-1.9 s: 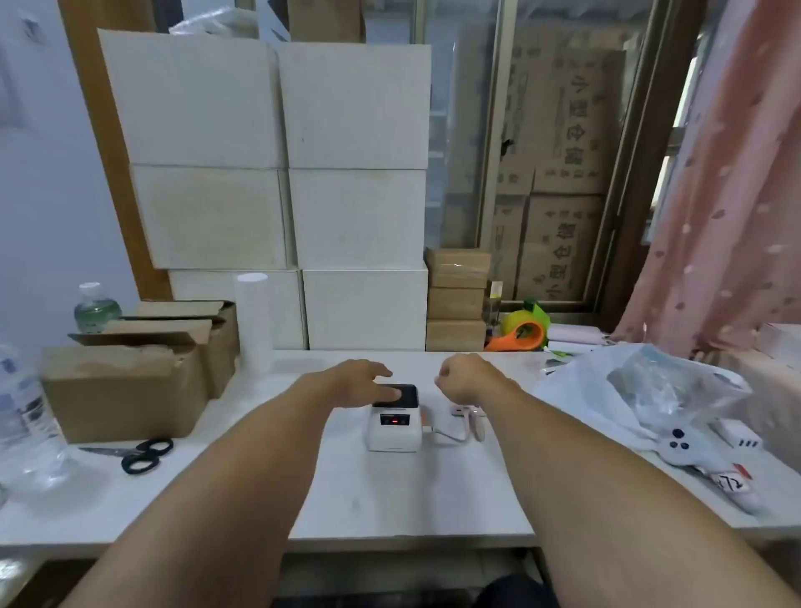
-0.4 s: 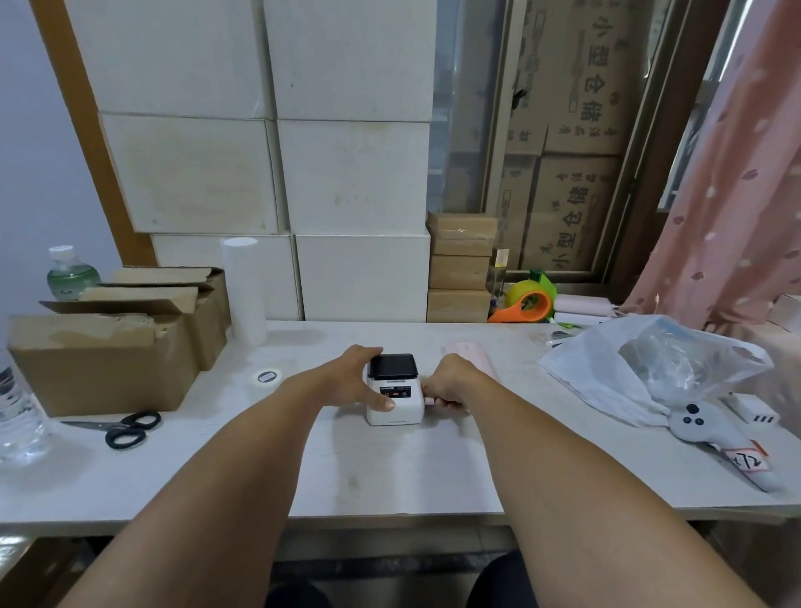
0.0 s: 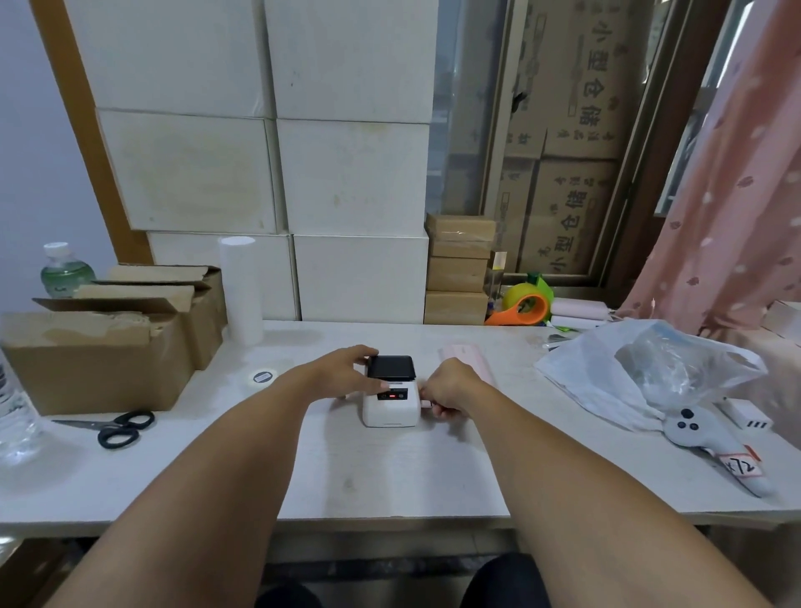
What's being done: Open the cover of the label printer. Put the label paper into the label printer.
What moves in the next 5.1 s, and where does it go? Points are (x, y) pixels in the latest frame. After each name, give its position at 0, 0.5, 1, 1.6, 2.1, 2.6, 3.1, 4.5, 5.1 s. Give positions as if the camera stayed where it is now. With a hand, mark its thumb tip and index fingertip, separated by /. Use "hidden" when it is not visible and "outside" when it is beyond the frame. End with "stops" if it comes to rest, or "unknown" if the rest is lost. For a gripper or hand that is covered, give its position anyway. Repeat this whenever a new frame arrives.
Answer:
small whitish empty roll core: hidden hidden hidden (390, 377) (390, 377) (405, 348) (420, 319) hidden hidden
left hand: (386, 382)/(377, 350) (377, 379)/(375, 357) (377, 360)/(374, 352) (375, 359)/(375, 347) (376, 333)/(371, 351) (376, 334)/(372, 350) (365, 344)/(362, 358) (284, 378)/(261, 368) (267, 385)/(261, 373)
right hand: (431, 398)/(430, 402) (432, 397)/(429, 403) (415, 367)/(406, 350) (412, 347)/(408, 348) (394, 369)/(401, 369) (401, 380)/(392, 382) (417, 330)/(420, 312) (514, 384)/(542, 377) (426, 352)/(431, 343)

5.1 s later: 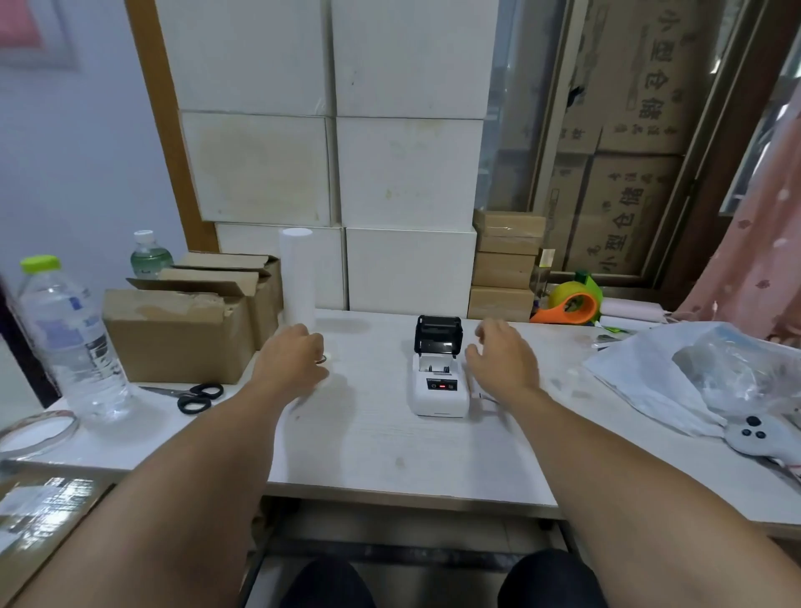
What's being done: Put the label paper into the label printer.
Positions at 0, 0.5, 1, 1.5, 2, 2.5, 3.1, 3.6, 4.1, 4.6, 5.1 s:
white label paper roll: (322, 361) (317, 363) (334, 340) (441, 301) (489, 298) (466, 295) (455, 289) (453, 285) stops
left hand: (322, 367)/(316, 355) (330, 373)/(313, 356) (356, 343)/(327, 333) (447, 286)/(424, 291) (486, 300)/(471, 282) (458, 288)/(453, 301) (469, 311)/(439, 292) (467, 303)/(439, 288) (459, 299)/(433, 289) (453, 299)/(425, 283) (453, 301)/(427, 275)
right hand: (474, 343)/(478, 335) (368, 358)/(369, 346) (361, 334)/(364, 344) (447, 305)/(456, 299) (497, 298)/(516, 292) (474, 297)/(485, 285) (465, 292)/(470, 292) (461, 288)/(467, 285) (460, 298)/(466, 288) (451, 307)/(454, 284) (445, 303)/(461, 278)

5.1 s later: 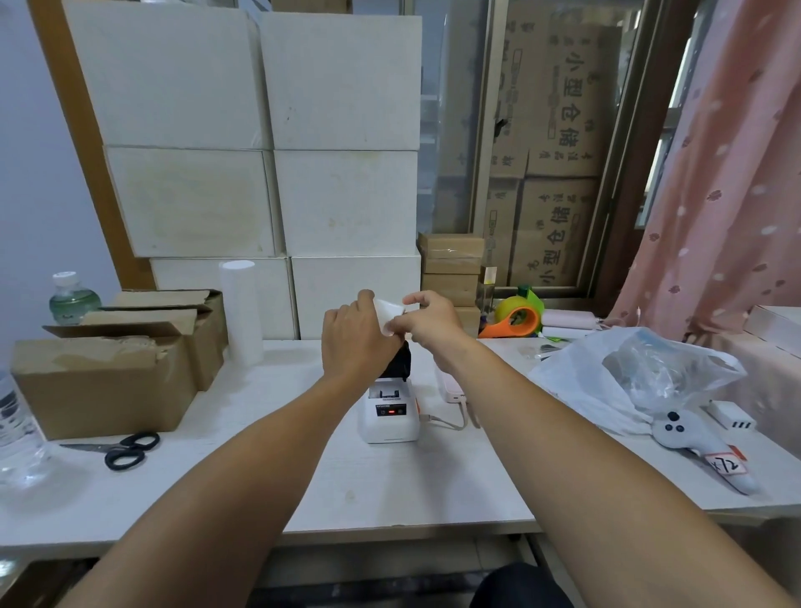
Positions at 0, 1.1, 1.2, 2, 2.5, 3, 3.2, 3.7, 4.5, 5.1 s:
white label paper roll: (388, 313) (386, 314) (386, 314) (396, 356) (394, 369) (401, 368) (405, 365) (398, 343) (402, 334) (397, 329)
left hand: (396, 326)/(370, 303) (399, 316)/(369, 311) (398, 317)/(371, 315) (381, 367)/(364, 370) (369, 373)/(375, 371) (379, 373)/(397, 350) (396, 381)/(400, 348) (387, 353)/(393, 342) (423, 346)/(386, 335) (407, 336)/(381, 334)
right hand: (388, 329)/(403, 303) (400, 324)/(397, 318) (401, 323)/(400, 316) (404, 360)/(410, 344) (403, 367)/(411, 357) (408, 360)/(409, 356) (408, 349)/(407, 349) (400, 331)/(404, 330) (408, 331)/(411, 329) (401, 332)/(407, 328)

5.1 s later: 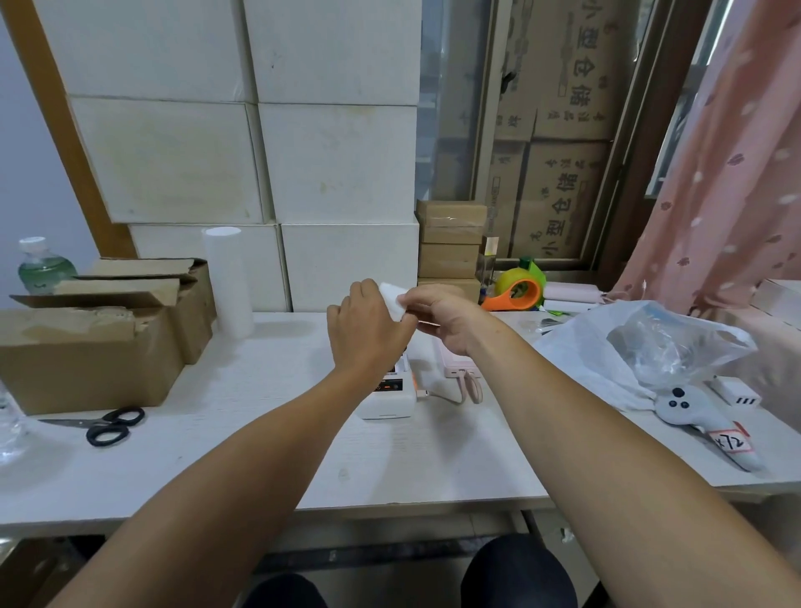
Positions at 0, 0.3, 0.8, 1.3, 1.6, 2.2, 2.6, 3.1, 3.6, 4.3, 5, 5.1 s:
white label paper roll: (393, 301) (387, 300) (384, 304) (385, 304) (386, 312) (392, 333) (392, 346) (387, 351) (383, 364) stops
left hand: (405, 309)/(377, 306) (393, 306)/(367, 304) (396, 308)/(366, 308) (397, 315)/(369, 303) (394, 318)/(367, 315) (374, 331)/(368, 350) (381, 364)/(352, 369) (363, 365)/(359, 373) (357, 369)/(357, 371) (357, 369)/(357, 373) (366, 357)/(367, 317) (368, 359)/(366, 319)
right hand: (398, 304)/(404, 300) (389, 312)/(402, 295) (389, 311)/(402, 303) (393, 311)/(399, 309) (389, 322)/(403, 309) (403, 339)/(417, 329) (402, 352)/(421, 342) (397, 357)/(417, 346) (398, 372)/(402, 357) (389, 356)/(389, 360) (396, 370)/(387, 355) (397, 371)/(388, 356)

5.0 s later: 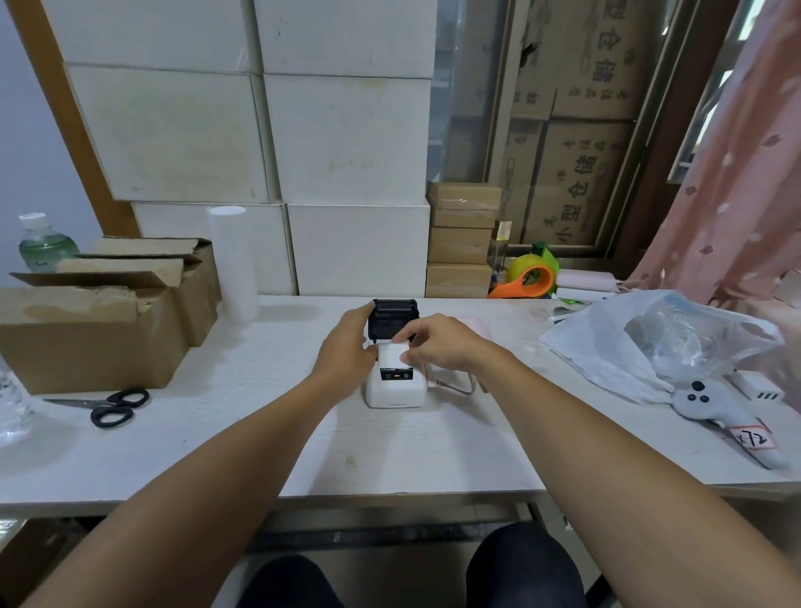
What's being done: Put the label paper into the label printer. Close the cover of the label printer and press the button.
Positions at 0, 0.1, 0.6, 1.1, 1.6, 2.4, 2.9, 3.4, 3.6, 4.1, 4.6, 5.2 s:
left hand: (374, 343)/(375, 302) (376, 345)/(374, 304) (370, 344)/(370, 304) (366, 345)/(374, 303) (373, 355)/(380, 352) (399, 379)/(383, 351) (400, 392)/(385, 350) (399, 392)/(386, 344) (398, 393)/(383, 340) (399, 392)/(388, 357) stops
right hand: (405, 357)/(396, 342) (406, 358)/(397, 342) (405, 358)/(411, 330) (404, 361)/(410, 302) (408, 357)/(408, 349) (406, 352)/(420, 361) (407, 348)/(422, 363) (407, 368)/(415, 369) stops

